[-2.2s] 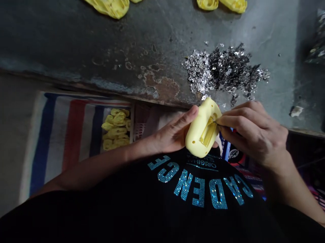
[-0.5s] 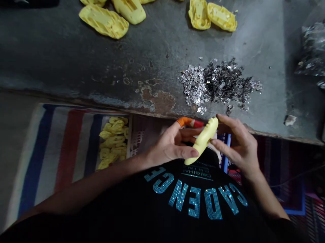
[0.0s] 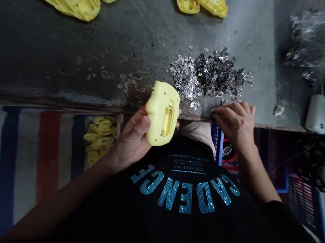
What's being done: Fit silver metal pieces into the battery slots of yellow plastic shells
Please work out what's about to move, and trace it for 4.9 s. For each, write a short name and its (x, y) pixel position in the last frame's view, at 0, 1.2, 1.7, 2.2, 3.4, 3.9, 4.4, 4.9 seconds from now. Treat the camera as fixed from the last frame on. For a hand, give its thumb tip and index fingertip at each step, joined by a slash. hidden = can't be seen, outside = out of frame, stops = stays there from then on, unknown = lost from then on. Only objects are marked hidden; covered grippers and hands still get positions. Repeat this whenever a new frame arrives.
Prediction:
yellow plastic shell: (163, 113) (187, 134) (190, 136) (190, 133) (169, 123) (77, 152) hidden hidden
yellow plastic shell: (74, 6) (74, 6) (74, 6) (74, 6) (74, 6) (74, 6) (25, 66) (180, 129)
small silver metal piece: (213, 111) (195, 130) (195, 131) (197, 128) hidden hidden hidden hidden
left hand: (145, 113)/(170, 103) (177, 126)/(201, 122) (178, 132)/(202, 118) (174, 127)/(200, 121) (144, 145)/(154, 129) unknown
right hand: (215, 112)/(213, 113) (201, 132)/(196, 134) (199, 131)/(198, 131) (199, 129)/(205, 130) (156, 134)/(135, 110) (101, 35)/(100, 16) (71, 65)/(109, 90) (229, 113)/(223, 112)

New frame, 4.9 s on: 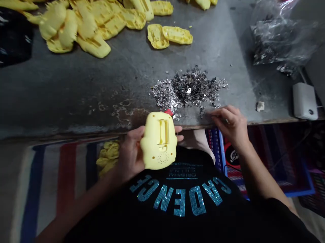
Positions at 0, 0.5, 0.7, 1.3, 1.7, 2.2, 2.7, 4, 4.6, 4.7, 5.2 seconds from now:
yellow plastic shell: (159, 140) (165, 147) (161, 147) (161, 146) (164, 144) (170, 145) (170, 149) (170, 152) (175, 157) (179, 157) (121, 129)
small silver metal piece: hidden hidden hidden hidden (206, 117) (194, 123) (180, 129) hidden hidden hidden hidden
left hand: (146, 124)/(172, 121) (154, 130)/(176, 130) (152, 130)/(174, 131) (153, 130)/(175, 131) (154, 128)/(177, 129) (164, 127)/(187, 129) (164, 128)/(190, 130) (166, 137)/(181, 124) (164, 159)/(184, 138) (156, 155)/(172, 137) (119, 148)/(125, 117)
right hand: (210, 117)/(205, 118) (201, 115)/(200, 117) (207, 111)/(205, 113) (199, 115)/(199, 118) (207, 120)/(205, 117) (197, 126)/(196, 125) (186, 134)/(178, 134) (183, 139)/(178, 129) (189, 143)/(191, 135) (181, 143)/(186, 135) (184, 121)/(181, 121)

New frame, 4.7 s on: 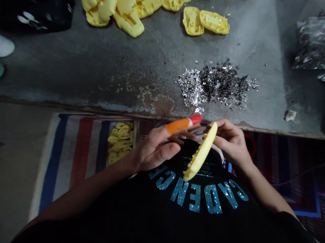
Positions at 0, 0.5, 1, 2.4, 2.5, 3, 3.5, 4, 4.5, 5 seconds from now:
yellow plastic shell: (201, 151) (154, 112) (164, 117) (187, 135) (188, 135) (189, 136) (189, 135) (191, 136) (195, 140) (196, 135)
small silver metal piece: hidden hidden (201, 112) (194, 124) (194, 124) (192, 124) (195, 122) (195, 125) hidden hidden
left hand: (182, 145)/(195, 129) (150, 130)/(155, 100) (160, 126)/(171, 106) (177, 125)/(202, 124) (178, 126)/(202, 124) (180, 127)/(201, 127) (179, 126)/(200, 124) (178, 125)/(202, 123) (192, 145)/(197, 123) (196, 147)/(197, 134)
right hand: (204, 137)/(207, 130) (205, 115)/(201, 115) (203, 119)/(199, 115) (197, 128)/(194, 132) (197, 127)/(194, 131) (195, 127)/(193, 128) (201, 123)/(197, 127) (204, 130)/(192, 129) (198, 137)/(193, 114) (201, 132)/(206, 112)

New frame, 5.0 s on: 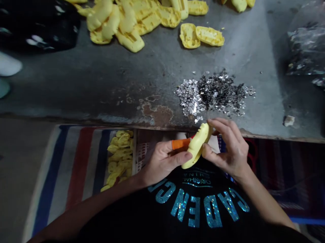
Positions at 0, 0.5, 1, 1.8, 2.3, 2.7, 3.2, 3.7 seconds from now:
yellow plastic shell: (197, 146) (191, 136) (184, 128) (182, 125) (182, 126) (180, 126) (188, 134) (189, 144)
small silver metal piece: hidden hidden hidden hidden hidden (213, 116) (199, 128) (194, 135)
left hand: (196, 158)/(197, 144) (182, 139)/(191, 121) (173, 127)/(189, 120) (172, 127)/(186, 122) (170, 129)/(185, 124) (167, 126)/(185, 120) (176, 129)/(199, 132) (180, 132)/(201, 136)
right hand: (202, 142)/(205, 123) (236, 121)/(233, 119) (232, 121)/(231, 122) (224, 119)/(219, 118) (212, 112)/(215, 115) (216, 116)/(214, 114) (202, 131)/(199, 131) (200, 140)/(199, 141)

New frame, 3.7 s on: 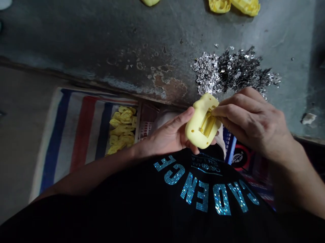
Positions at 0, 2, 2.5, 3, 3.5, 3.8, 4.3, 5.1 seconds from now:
yellow plastic shell: (219, 5) outside (166, 81) (197, 110) (201, 112) (204, 121) (202, 128) (204, 133)
small silver metal piece: hidden hidden hidden hidden hidden (238, 108) (222, 110) (224, 113)
right hand: (217, 119)/(213, 121) outside (208, 88)/(199, 100) (229, 135)/(214, 134) (242, 107)/(244, 109) (238, 114)/(237, 112) (224, 116)/(222, 114) (230, 119)/(225, 116)

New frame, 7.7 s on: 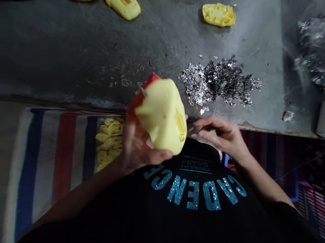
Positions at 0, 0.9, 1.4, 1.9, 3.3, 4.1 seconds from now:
yellow plastic shell: hidden (174, 111) (187, 122) (198, 132) (201, 134) (203, 137)
small silver metal piece: hidden (204, 109) (204, 119) (208, 121) (205, 123) hidden
right hand: (197, 131)/(192, 127) (209, 112)/(205, 111) (206, 118)/(205, 120) (209, 125)/(211, 124) (213, 128)/(200, 128) (205, 134)/(209, 113)

